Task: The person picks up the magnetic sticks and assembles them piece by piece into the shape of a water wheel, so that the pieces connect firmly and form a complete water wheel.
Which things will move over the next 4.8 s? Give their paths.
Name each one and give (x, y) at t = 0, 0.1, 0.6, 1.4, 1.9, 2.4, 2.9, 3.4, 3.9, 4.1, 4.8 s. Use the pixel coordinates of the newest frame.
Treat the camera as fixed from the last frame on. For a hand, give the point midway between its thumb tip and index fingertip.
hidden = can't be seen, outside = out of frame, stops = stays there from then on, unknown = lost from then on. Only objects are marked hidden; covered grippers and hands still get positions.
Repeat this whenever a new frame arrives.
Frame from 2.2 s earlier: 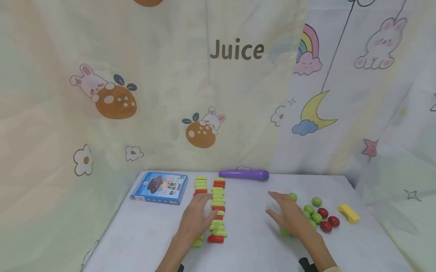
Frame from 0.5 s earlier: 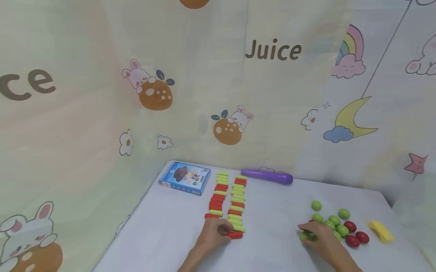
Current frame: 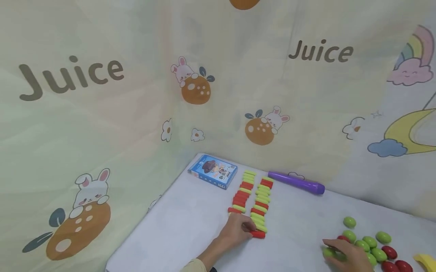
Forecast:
red magnetic stick: (258, 234) (259, 235) (274, 241) (286, 238) (290, 240) (290, 238) (290, 236) (289, 235) stops
lime green magnetic stick: (261, 228) (261, 228) hidden hidden hidden hidden (263, 229) (268, 231) (282, 242) stops
green magnetic ball: (328, 252) (329, 253) (326, 254) (303, 244) (302, 246) (303, 245) (303, 244) (302, 244) (299, 241) (298, 242) (296, 244)
left hand: (257, 235) (259, 236) (271, 233) (282, 231) (286, 235) (275, 229) (261, 228) (266, 230) (278, 239) (281, 239) (258, 218)
right hand: (326, 253) (326, 254) (324, 255) (300, 245) stops

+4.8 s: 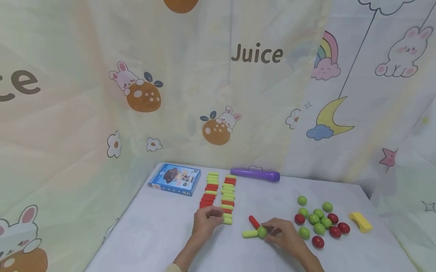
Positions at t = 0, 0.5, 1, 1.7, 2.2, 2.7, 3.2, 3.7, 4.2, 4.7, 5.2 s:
red magnetic stick: (254, 222) (255, 221) (256, 220) (258, 218) (258, 221) (266, 228) (265, 229) (263, 226) (262, 234) stops
lime green magnetic stick: (250, 234) (249, 233) (249, 229) (246, 223) (247, 222) (254, 220) (254, 220) (257, 216) (262, 222) (262, 223) (264, 225)
lime green magnetic stick: (228, 221) (229, 222) (233, 225) (246, 233) (245, 233) (245, 224) (244, 225) (245, 216) (251, 215) (252, 215) (257, 218)
lime green magnetic stick: (228, 217) (228, 217) (228, 217) (228, 217) (228, 217) (227, 217) (232, 222) (240, 228) (242, 221) stops
green magnetic ball: (262, 232) (261, 233) (260, 231) (256, 229) (256, 232) (256, 232) (254, 232) (252, 226) stops
left hand: (226, 216) (226, 222) (233, 225) (244, 234) (224, 213) (227, 218) (231, 223) (239, 228) (222, 211) (226, 212) (228, 216)
right hand: (264, 234) (264, 236) (263, 235) (259, 234) (266, 222) (269, 231) (270, 228) (269, 229) (269, 233) (266, 223) (269, 225)

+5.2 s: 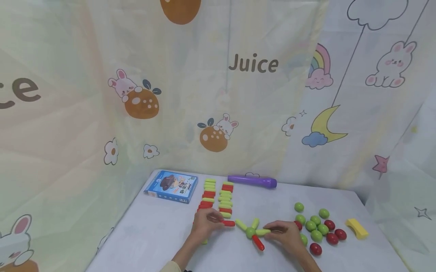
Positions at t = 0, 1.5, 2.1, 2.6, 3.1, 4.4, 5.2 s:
red magnetic stick: (258, 243) (246, 242) (243, 241) (240, 243) (242, 244) stops
lime green magnetic stick: (262, 232) (259, 242) (258, 243) (255, 243) (256, 244) (255, 246) (256, 249)
lime green magnetic stick: (255, 224) (260, 233) (260, 235) (259, 233) (260, 234) (262, 236) (262, 238)
lime green magnetic stick: (241, 225) (249, 223) (249, 223) (249, 222) (250, 222) stops
red magnetic stick: (229, 224) (241, 224) (241, 223) (238, 224) (240, 224) stops
lime green magnetic stick: (225, 215) (225, 216) (229, 223) (236, 231) (237, 233) stops
green magnetic ball: (304, 240) (304, 240) (304, 240) (304, 240) (304, 240) (274, 237) (275, 240)
left hand: (225, 223) (225, 215) (229, 224) (234, 231) stops
right hand: (266, 232) (267, 240) (266, 236) (266, 235) (269, 234) (278, 237) (279, 241)

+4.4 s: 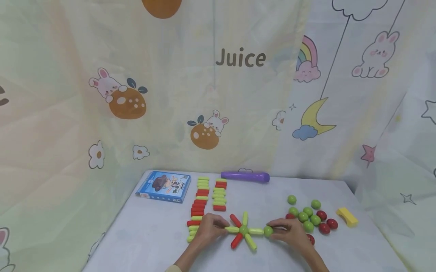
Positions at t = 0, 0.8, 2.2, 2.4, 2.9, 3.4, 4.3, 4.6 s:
red magnetic stick: (236, 241) (237, 243) (245, 246) (244, 245) (249, 244) (249, 242) (258, 243) (260, 244)
lime green magnetic stick: (250, 242) (251, 244) (256, 239) (256, 241) (257, 234) (257, 232) stops
lime green magnetic stick: (256, 231) (257, 234) (255, 226) (255, 227) (251, 223) (250, 223) stops
lime green magnetic stick: (245, 218) (246, 219) (240, 220) (241, 219) (237, 223) (236, 223) (238, 230) (241, 232)
red magnetic stick: (235, 221) (236, 221) (234, 227) (234, 225) (234, 230) (234, 231) (240, 238) (241, 243)
lime green magnetic stick: (232, 230) (233, 231) (235, 238) (234, 237) (237, 240) (238, 241) (248, 248) (250, 250)
green magnetic ball: (268, 231) (269, 234) (263, 222) (264, 223) (257, 216) (257, 215) (248, 213) (247, 214)
red magnetic ball: (311, 240) (311, 240) (277, 243) (276, 243) (270, 237) (270, 234) (268, 226) (268, 225)
left hand: (230, 230) (231, 230) (234, 230) (237, 225) (239, 233) (239, 233) (246, 242) (242, 233)
right hand: (272, 232) (273, 235) (276, 244) (275, 244) (270, 238) (270, 233) (294, 219) (290, 224)

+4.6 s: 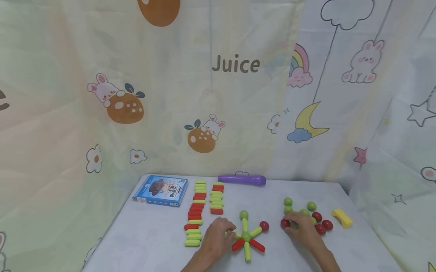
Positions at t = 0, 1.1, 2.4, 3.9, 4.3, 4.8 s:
red magnetic stick: (257, 246) (259, 241) (264, 237) (259, 227) (255, 225) (255, 226)
lime green magnetic stick: (255, 232) (252, 228) (254, 228) (246, 229) (245, 232) (246, 233)
lime green magnetic stick: (245, 226) (240, 227) (243, 231) (244, 240) (247, 245) (250, 246)
lime green magnetic stick: (238, 234) (236, 239) (244, 248) (258, 253) (263, 252) (267, 250)
red magnetic stick: (238, 245) (243, 249) (256, 252) (267, 246) (270, 241) (271, 238)
lime green magnetic stick: (247, 252) (253, 251) (264, 251) (267, 238) (266, 233) (266, 230)
green magnetic ball: (246, 236) (246, 237) (253, 239) (255, 239) (257, 238) (259, 237)
green magnetic ball: (244, 215) (236, 217) (234, 223) (231, 241) (236, 250) (240, 253)
red magnetic ball: (264, 226) (256, 219) (254, 218) (238, 220) (235, 226) (235, 228)
red magnetic ball: (285, 224) (272, 241) (275, 235) (261, 218) (255, 216) (251, 215)
green magnetic ball: (298, 219) (298, 219) (291, 248) (279, 238) (275, 227) (273, 222)
green magnetic ball: (306, 229) (306, 229) (306, 229) hidden (309, 242) (287, 238)
left hand: (239, 235) (238, 240) (237, 227) (236, 240) (241, 250) (247, 253)
right hand: (286, 226) (274, 242) (288, 248) (290, 235) (309, 234) (287, 240)

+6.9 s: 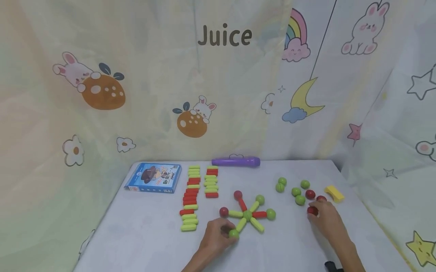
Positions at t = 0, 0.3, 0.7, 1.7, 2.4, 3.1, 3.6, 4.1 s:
red magnetic stick: (211, 195) (211, 195) (211, 195) (211, 195) (213, 195) (220, 201) (228, 200) (231, 202)
red magnetic ball: (312, 211) (278, 226) (270, 231) (266, 238) stops
left hand: (239, 235) (241, 237) (241, 237) (236, 230) (213, 198) (222, 205) (228, 204) (231, 204)
right hand: (310, 214) (280, 228) (270, 233) (268, 231) (266, 213) (267, 218) stops

